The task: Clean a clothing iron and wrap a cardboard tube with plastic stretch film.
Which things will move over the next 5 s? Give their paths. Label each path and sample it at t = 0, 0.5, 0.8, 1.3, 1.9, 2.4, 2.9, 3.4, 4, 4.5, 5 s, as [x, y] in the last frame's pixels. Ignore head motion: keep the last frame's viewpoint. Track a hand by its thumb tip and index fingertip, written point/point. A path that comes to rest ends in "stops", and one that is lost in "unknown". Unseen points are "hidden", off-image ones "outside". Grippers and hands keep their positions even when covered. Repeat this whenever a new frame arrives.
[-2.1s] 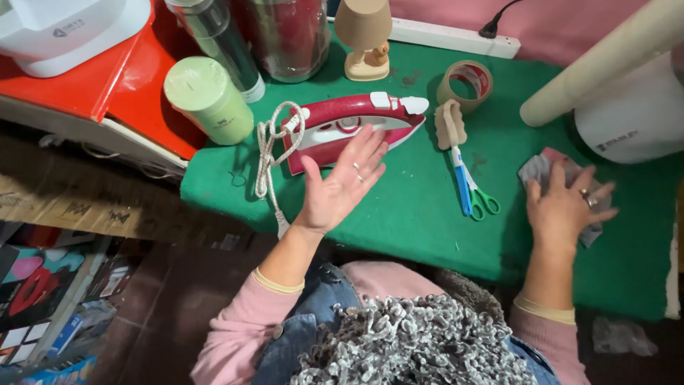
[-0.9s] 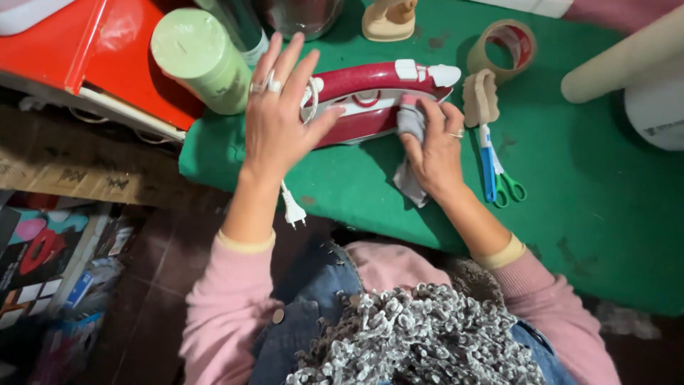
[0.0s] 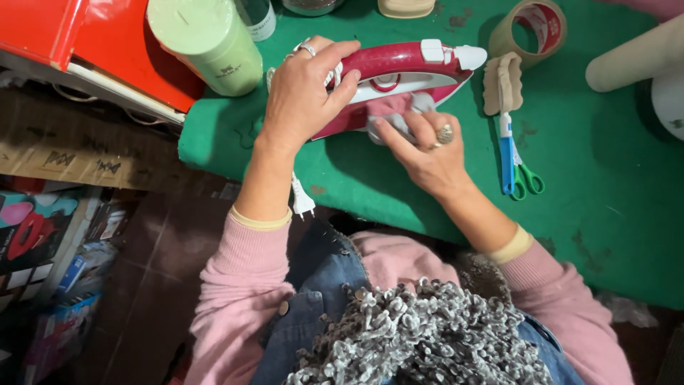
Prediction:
red and white clothing iron with cord: [385, 86] [376, 69] [379, 75] [386, 86] [381, 90] [375, 101] [384, 96] [374, 102] stops
gray and pink cloth: [395, 113] [363, 102] [378, 98] [407, 102] [443, 107] [346, 53] [443, 53] [450, 116] [444, 145] [456, 170] [459, 161]
left hand: [357, 73]/[354, 47] [353, 76]/[351, 48] [348, 75]/[346, 47] [351, 77]/[351, 47] [348, 83]/[349, 50] [344, 96]/[332, 58] [353, 96]/[346, 63] [345, 84]/[358, 45] [382, 99]/[383, 65] [322, 109]/[272, 51] [288, 171]/[272, 158]
right hand: [395, 136]/[379, 123] [363, 99]/[354, 70] [394, 116]/[375, 98] [336, 156]/[306, 142] [449, 134]/[437, 109] [348, 60]/[352, 39] [449, 55]/[451, 46] [449, 131]/[464, 114] [449, 173]/[444, 138] [464, 185]/[461, 146] [475, 159]/[477, 126]

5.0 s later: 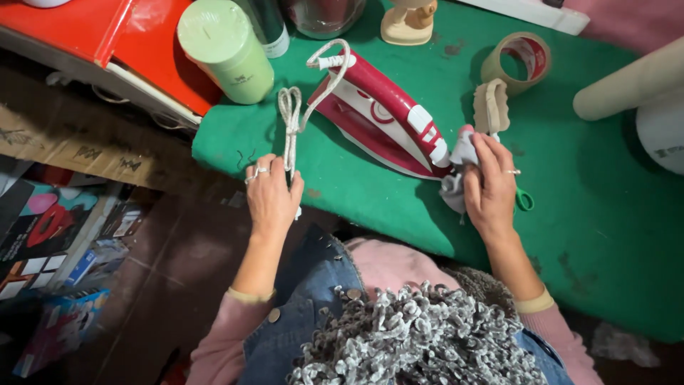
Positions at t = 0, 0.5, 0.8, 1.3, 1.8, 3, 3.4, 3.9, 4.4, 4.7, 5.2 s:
red and white clothing iron with cord: [381, 118] [377, 120] [371, 118] [370, 123] [370, 120] [366, 118] [374, 124] [373, 128] [381, 136] stops
gray and pink cloth: [460, 169] [433, 174] [368, 205] [421, 111] [398, 120] [365, 173] [385, 155] [438, 99] [408, 130] [416, 124] [406, 150]
left hand: [297, 174]/[282, 161] [363, 166]/[329, 119] [386, 167]/[350, 116] [367, 153]/[349, 126] [369, 154]/[350, 124] [347, 140]/[339, 114] [343, 153]/[339, 114] [358, 157]/[335, 119] [371, 166]/[358, 137] [374, 168]/[358, 136] [319, 137]/[358, 129]
right hand: [474, 168]/[476, 137] [415, 180]/[428, 138] [387, 216]/[373, 184] [418, 109]/[422, 77] [401, 144]/[390, 123] [363, 188]/[367, 168] [383, 163]/[378, 152] [428, 101]/[444, 82] [402, 145]/[404, 130] [416, 144]/[409, 124] [425, 170]/[417, 147]

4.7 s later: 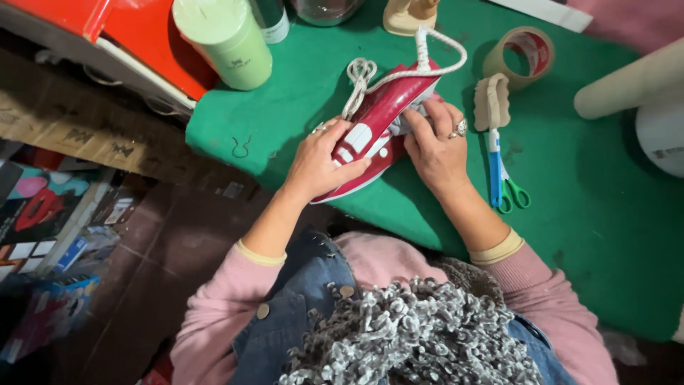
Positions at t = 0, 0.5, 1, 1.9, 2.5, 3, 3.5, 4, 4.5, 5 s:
gray and pink cloth: [411, 118] [399, 144] [348, 191] [316, 173] [310, 188] [376, 173] [549, 161] [584, 192] stops
left hand: [368, 162]/[352, 128] [311, 129]/[353, 121] [295, 113]/[356, 122] [305, 123]/[356, 129] [313, 118]/[355, 125] [366, 162]/[354, 126] [337, 153]/[338, 118] [333, 92]/[313, 85] [321, 54]/[318, 45] [362, 59]/[328, 26]
right hand: [412, 138]/[404, 117] [420, 165]/[412, 141] [376, 203]/[351, 195] [338, 183]/[312, 176] [335, 197]/[307, 193] [391, 194]/[366, 188] [536, 181]/[549, 152] [504, 168]/[553, 138] [418, 150]/[434, 117] [407, 142]/[418, 118]

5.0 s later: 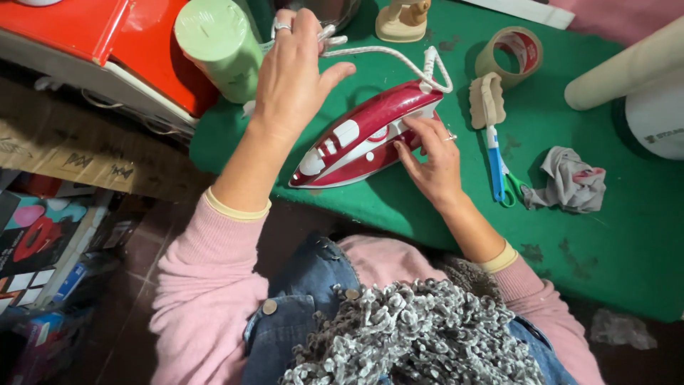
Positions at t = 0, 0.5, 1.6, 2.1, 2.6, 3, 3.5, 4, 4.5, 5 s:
red and white clothing iron with cord: [370, 137] [372, 139] [363, 142] [363, 142] [365, 138] [365, 138] [368, 133] [374, 137] [368, 140] [357, 148]
left hand: [350, 66]/[316, 36] [343, 39]/[315, 22] [340, 84]/[356, 63] [358, 77]/[355, 85] [370, 109]/[369, 116] [357, 104]/[342, 122] [349, 146]/[330, 112] [343, 142]/[337, 106] [380, 168]/[380, 139] [356, 159]/[356, 145]
right hand: [397, 144]/[406, 120] [391, 145]/[409, 119] [370, 137]/[388, 137] [374, 137]/[391, 121] [374, 159]/[373, 141] [384, 172]/[393, 160] [413, 193]/[424, 191] [488, 198]/[500, 193] [489, 133]/[485, 127] [422, 102]/[455, 62]

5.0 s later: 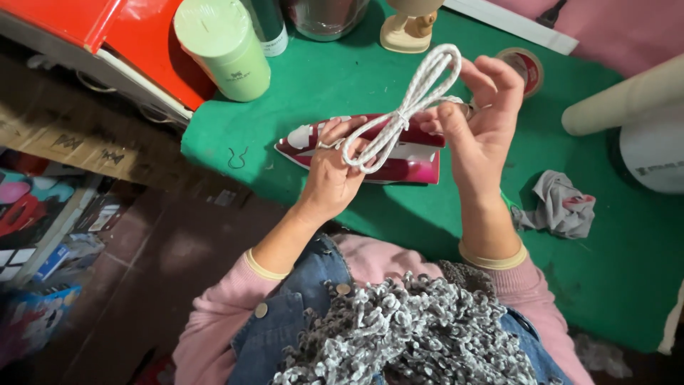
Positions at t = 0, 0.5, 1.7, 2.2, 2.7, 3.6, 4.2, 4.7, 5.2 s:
red and white clothing iron with cord: [369, 148] [359, 141] [352, 130] [357, 134] [367, 140] [374, 145] [374, 143] [368, 147] [369, 146]
left hand: [368, 158]/[369, 145] [369, 160]/[367, 141] [339, 152]/[334, 145] [339, 38]/[326, 29] [351, 80]/[348, 73] [372, 121]/[356, 117] [365, 160]/[345, 125] [327, 127]/[330, 106] [323, 123]/[337, 117]
right hand: [444, 106]/[481, 69] [363, 147]/[387, 91] [374, 118]/[387, 84] [381, 91]/[393, 48] [376, 82]/[406, 23] [384, 158]/[372, 154] [385, 178]/[398, 169] [390, 170]/[394, 160] [407, 165]/[409, 165]

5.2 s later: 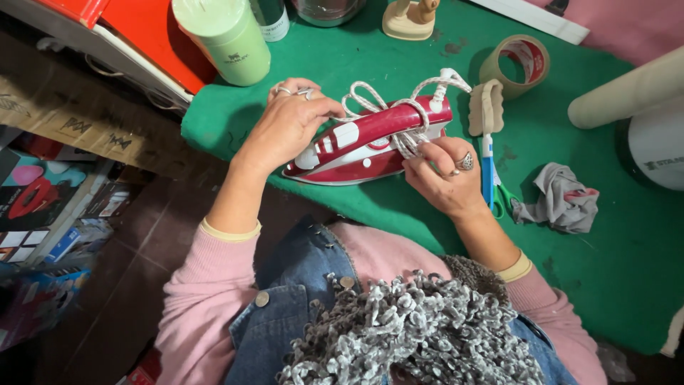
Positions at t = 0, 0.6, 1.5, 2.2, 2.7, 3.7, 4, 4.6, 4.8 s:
left hand: [326, 117]/[340, 111] [329, 111]/[338, 94] [383, 169]/[386, 142] [387, 163]/[393, 139] [399, 154]/[407, 125] [387, 153]/[375, 136] [388, 153]/[385, 133] [392, 150]/[401, 138] [393, 149]/[407, 139]
right hand: [409, 161]/[411, 161] [410, 160]/[410, 161] [396, 188]/[404, 154] [398, 171]/[418, 155] [424, 162]/[437, 146] [420, 157]/[424, 151] stops

